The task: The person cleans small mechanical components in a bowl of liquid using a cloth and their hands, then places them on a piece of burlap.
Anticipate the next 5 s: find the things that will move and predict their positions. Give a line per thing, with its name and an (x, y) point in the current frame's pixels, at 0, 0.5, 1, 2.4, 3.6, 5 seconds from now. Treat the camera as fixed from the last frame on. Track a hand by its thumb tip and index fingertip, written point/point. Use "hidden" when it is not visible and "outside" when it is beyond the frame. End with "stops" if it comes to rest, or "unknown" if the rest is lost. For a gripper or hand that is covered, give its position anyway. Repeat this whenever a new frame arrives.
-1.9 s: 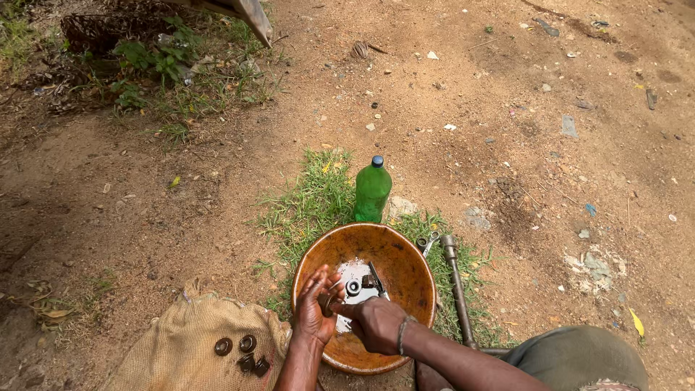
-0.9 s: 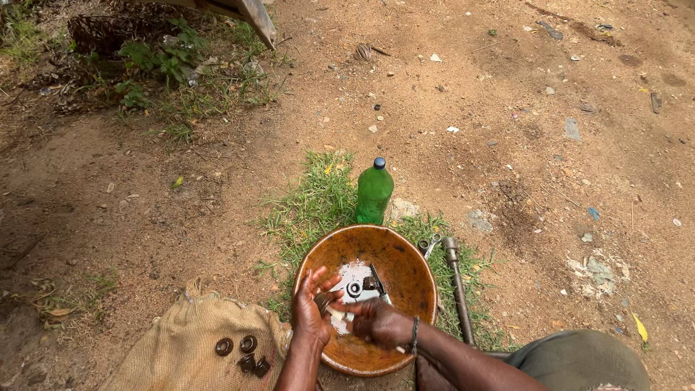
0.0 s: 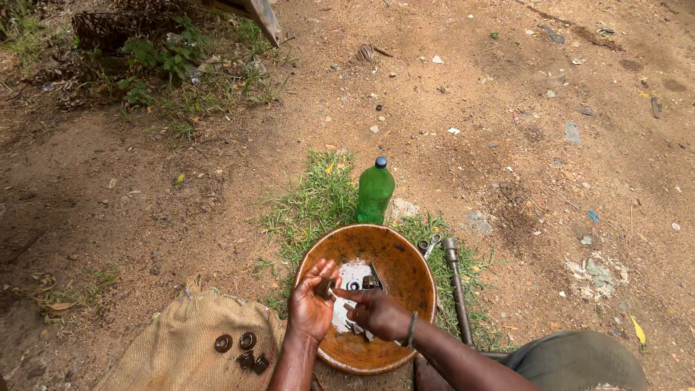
left hand: (318, 274)/(324, 259) (310, 273)/(316, 264) (317, 268)/(324, 263) (316, 272)/(320, 264) (326, 280)/(325, 272) (330, 281)/(330, 269)
right hand: (352, 316)/(339, 294) (337, 322)/(322, 299) (349, 330)/(335, 310) (352, 316)/(340, 296) (353, 319)/(341, 303) (356, 311)/(339, 298)

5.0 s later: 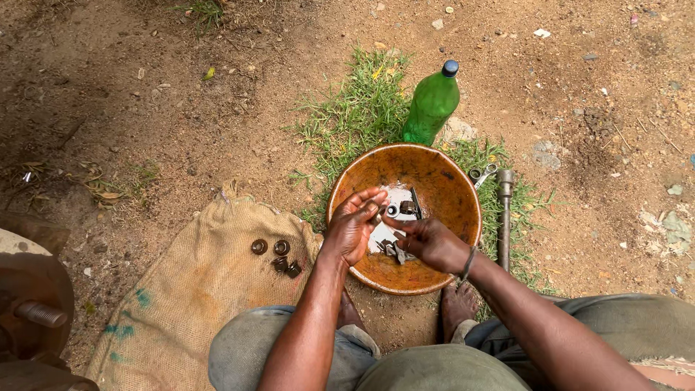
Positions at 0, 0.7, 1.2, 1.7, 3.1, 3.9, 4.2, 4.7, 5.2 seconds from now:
dark metal lug nut: (375, 212) (370, 205) (355, 209) (361, 207) (364, 221) (367, 221) (361, 216) (352, 224) (363, 222)
white toothbrush: (403, 236) (412, 240) (405, 242) (403, 240) (391, 240) (396, 251) (387, 249) (380, 249) (397, 236)
left hand: (376, 207)/(377, 193) (362, 197)/(365, 189) (356, 197)/(351, 195) (354, 195)/(360, 191) (361, 201)/(363, 202) (371, 212)/(367, 202) (366, 207)/(365, 207) (360, 205)/(356, 203) (363, 213)/(359, 207)
right hand: (401, 242)/(384, 226) (421, 247)/(408, 237) (403, 245)/(394, 234) (407, 243)/(387, 225) (400, 250)/(394, 241) (406, 254)/(388, 233) (391, 257)/(376, 238) (386, 261)/(370, 242) (407, 243)/(378, 227)

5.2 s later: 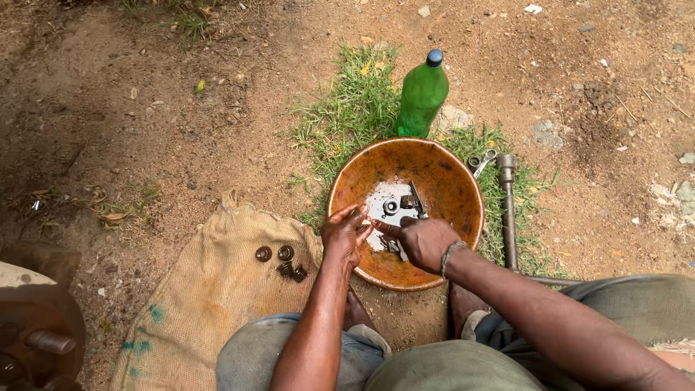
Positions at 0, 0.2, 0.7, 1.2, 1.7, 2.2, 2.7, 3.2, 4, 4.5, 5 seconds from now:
dark metal lug nut: (362, 220) (359, 221) (358, 227) (365, 228) (367, 224) (374, 217) (390, 212) (398, 211) (411, 215) (405, 207) (408, 208)
white toothbrush: (393, 234) (406, 222) (419, 206) stops
small dark wet cloth: (393, 245) (393, 245) (393, 245) (396, 225) (393, 231) (432, 214) (371, 233) (370, 236) (346, 254) (385, 227) (404, 236)
left hand: (361, 212)/(357, 206) (356, 202)/(357, 209) (352, 206)/(356, 220) (359, 215)/(362, 216) (357, 213)/(366, 218) (362, 207)/(367, 207) (378, 205)/(389, 208) (384, 205)/(396, 208) (396, 203)/(419, 209) (399, 199)/(400, 189) (398, 198)/(403, 194)
right hand: (406, 239)/(376, 225) (423, 232)/(394, 216) (422, 226)/(420, 231) (397, 227)/(398, 219) (407, 257)/(380, 243) (436, 204)/(426, 202) (391, 216)/(378, 217) (386, 205)/(381, 204) (374, 184)/(383, 208) (408, 171)/(409, 184) (404, 229)/(404, 198)

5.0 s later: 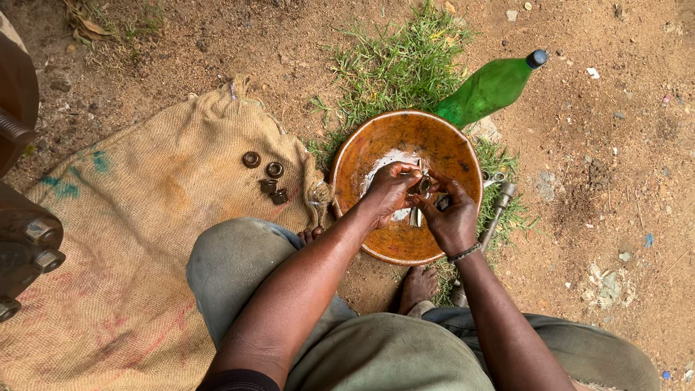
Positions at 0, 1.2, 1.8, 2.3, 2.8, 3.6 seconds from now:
dark metal lug nut: (425, 186) (428, 182) (427, 181) (393, 160) (388, 166) (399, 203)
small dark wet cloth: (444, 201) (448, 199) (446, 194) (414, 219) (423, 209) (412, 214)
left hand: (419, 173)/(421, 172) (425, 182)/(426, 173) (423, 174)/(423, 177) (407, 156)/(405, 161) (405, 164)/(399, 165) (399, 205)/(393, 196)
right hand: (415, 201)/(431, 174) (431, 192)/(436, 185) (424, 197)/(434, 177) (412, 221)/(411, 221) (412, 214)/(420, 205) (399, 217)/(405, 207)

